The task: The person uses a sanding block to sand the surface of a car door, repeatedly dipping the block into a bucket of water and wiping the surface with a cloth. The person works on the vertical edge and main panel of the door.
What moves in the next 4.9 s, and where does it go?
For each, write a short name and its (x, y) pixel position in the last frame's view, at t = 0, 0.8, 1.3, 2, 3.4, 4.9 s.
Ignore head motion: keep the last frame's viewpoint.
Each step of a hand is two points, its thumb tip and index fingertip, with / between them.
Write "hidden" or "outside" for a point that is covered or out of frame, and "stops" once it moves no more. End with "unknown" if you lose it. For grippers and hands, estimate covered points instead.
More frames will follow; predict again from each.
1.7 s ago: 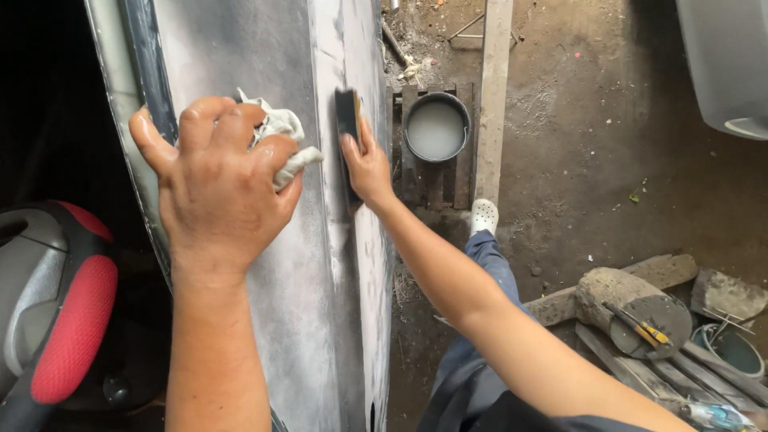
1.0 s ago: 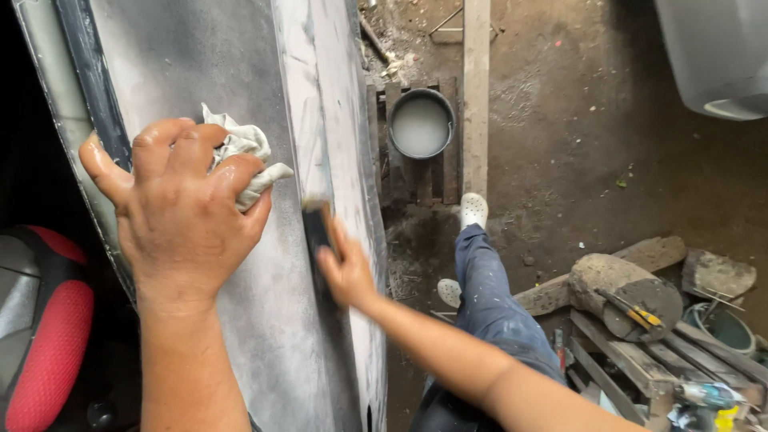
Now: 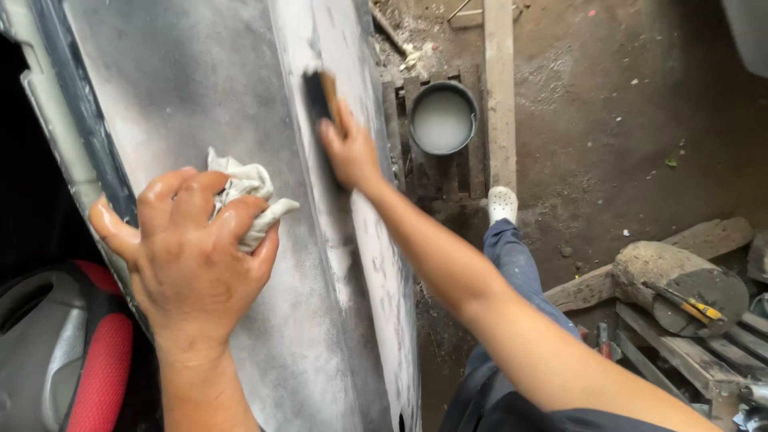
black and wood sanding block: (324, 122) (338, 130) (323, 169) (323, 88) (296, 113) (296, 7)
white cloth rag: (248, 196) (252, 195) (252, 192) (217, 132) outside outside
left hand: (269, 225)/(252, 218) (272, 226)/(258, 218) (272, 228)/(260, 211) (217, 145)/(216, 158) outside outside
right hand: (321, 126)/(337, 102) (329, 138)/(341, 115) (325, 168)/(334, 138) (313, 85)/(327, 64) (290, 102)/(310, 71) (292, 2)/outside

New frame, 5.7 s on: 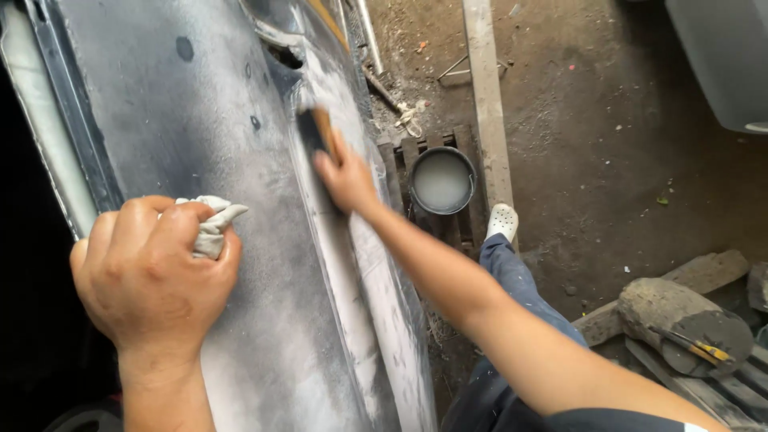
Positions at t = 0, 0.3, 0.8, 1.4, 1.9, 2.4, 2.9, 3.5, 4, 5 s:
black and wood sanding block: (322, 154) (328, 139) (326, 169) (324, 255) (331, 213) (334, 188) (334, 241) (340, 292) (338, 211) (314, 193)
white cloth rag: (214, 223) (217, 225) (214, 218) (205, 222) (203, 217) (201, 213) (203, 213) (201, 217) (204, 222) (218, 219)
left hand: (218, 222)/(207, 225) (220, 226)/(208, 229) (217, 224)/(207, 227) (200, 233)/(196, 227) (198, 234)/(196, 229) (189, 235)/(187, 232) (192, 232)/(186, 232) (193, 234)/(184, 230) (197, 235)/(190, 235) (226, 218)/(213, 221)
right hand: (317, 158)/(332, 129) (321, 148)/(337, 125) (324, 175)/(335, 147) (320, 254)/(331, 218) (330, 215)/(340, 185) (327, 200)/(340, 173) (335, 245)/(345, 215) (339, 295)/(348, 255) (333, 226)/(347, 196) (311, 193)/(325, 160)

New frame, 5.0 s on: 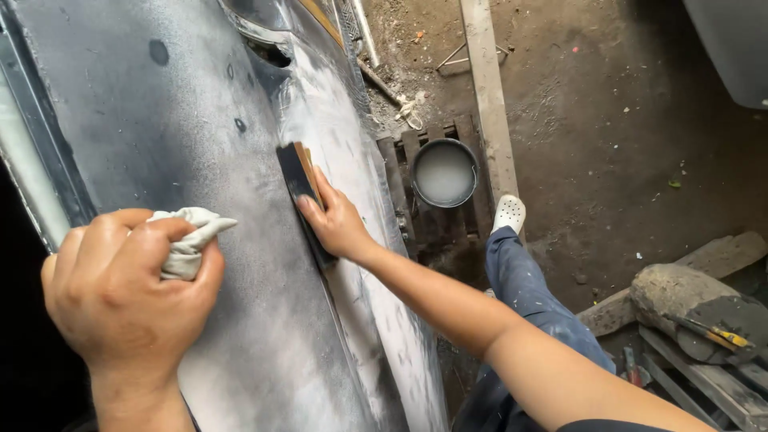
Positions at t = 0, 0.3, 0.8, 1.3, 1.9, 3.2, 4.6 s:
black and wood sanding block: (305, 198) (308, 125) (299, 185) (302, 162) (303, 135) (313, 215) (325, 167)
right hand: (301, 199)/(314, 164) (299, 124)/(310, 101) (295, 186)/(308, 154) (299, 161)/(309, 130) (298, 134)/(304, 109) (306, 201)/(313, 166) (316, 174)/(329, 147)

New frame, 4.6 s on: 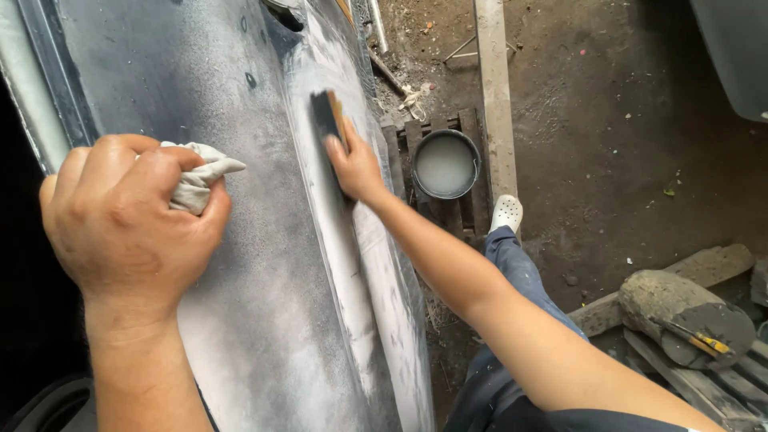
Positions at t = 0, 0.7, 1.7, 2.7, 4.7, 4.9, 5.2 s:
black and wood sanding block: (332, 139) (327, 205) (320, 98) (364, 185) (473, 301) (485, 281) (471, 227)
white cloth rag: (202, 175) (203, 172) (206, 179) (306, 256) hidden outside (441, 268)
left hand: (207, 178)/(194, 179) (215, 169)/(194, 174) (217, 181)/(200, 174) (344, 288)/(267, 207) unknown
right hand: (324, 145)/(337, 119) (325, 206)/(335, 171) (310, 94)/(325, 72) (385, 160)/(333, 188) (482, 287)/(455, 292) (492, 272)/(465, 271) (480, 212)/(457, 220)

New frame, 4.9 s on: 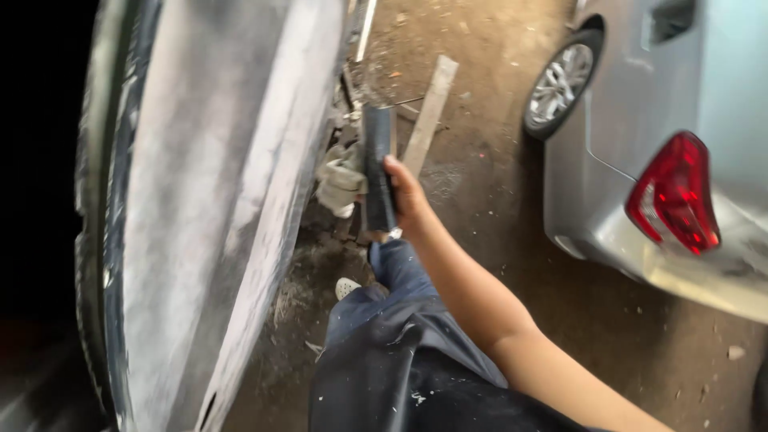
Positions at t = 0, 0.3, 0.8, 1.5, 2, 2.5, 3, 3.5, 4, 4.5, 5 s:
black and wood sanding block: (380, 170) (384, 144) (389, 147) (384, 153) (377, 100) outside (297, 17) (268, 61) (280, 52) (305, 31) (261, 92)
white cloth rag: (341, 181) (353, 152) (352, 162) (355, 178) (366, 91) outside outside outside outside outside (195, 15)
left hand: (283, 332)/(220, 212) (351, 148)/(340, 132) (347, 153)/(349, 153) (359, 174)/(355, 171) (368, 87)/(365, 80) outside outside outside outside outside (194, 20)/(189, 29)
right hand: (390, 158)/(368, 163) (396, 133)/(375, 138) (387, 135)/(384, 143) (382, 146)/(381, 145) (374, 94)/(369, 92) outside (294, 17)/(289, 16) (275, 38)/(290, 28) (283, 34)/(299, 28) (292, 30)/(300, 28) (261, 82)/(283, 75)

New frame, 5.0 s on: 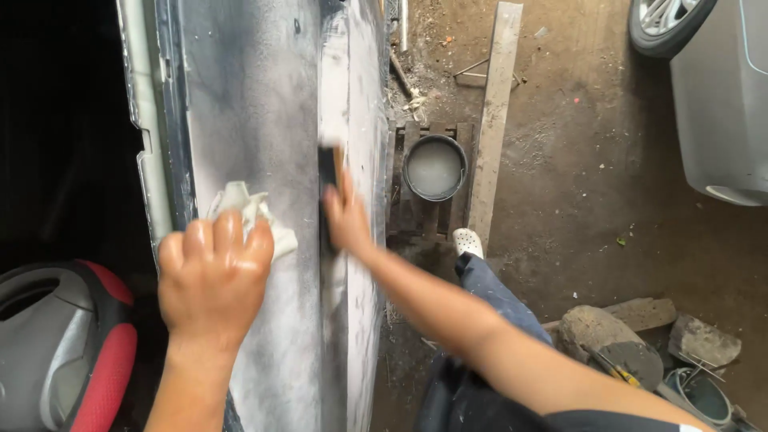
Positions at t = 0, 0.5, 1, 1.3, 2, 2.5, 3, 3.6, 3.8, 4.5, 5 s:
black and wood sanding block: (330, 197) (327, 265) (336, 237) (326, 325) (334, 270) (327, 321) (336, 275) (340, 271) (331, 289) (329, 328) (333, 312)
white cloth rag: (252, 218) (259, 232) (269, 242) (266, 334) (273, 330) (260, 336) (269, 329) (273, 325) (269, 330) (268, 333) (269, 324)
left hand: (252, 226)/(252, 235) (247, 246)/(248, 240) (242, 265)/(246, 261) (255, 342)/(260, 350) (272, 339)/(269, 348) (270, 343)/(266, 351) (267, 339)/(267, 345) (265, 341)/(267, 348) (266, 343)/(269, 346) stops
right hand: (328, 190)/(345, 167) (325, 250)/(344, 223) (330, 234)/(343, 212) (326, 306)/(344, 277) (329, 278)/(348, 248) (324, 306)/(341, 275) (335, 267)/(344, 248) (334, 277)/(349, 248) (330, 282)/(344, 256) (332, 306)/(341, 281) (330, 301)/(347, 275)

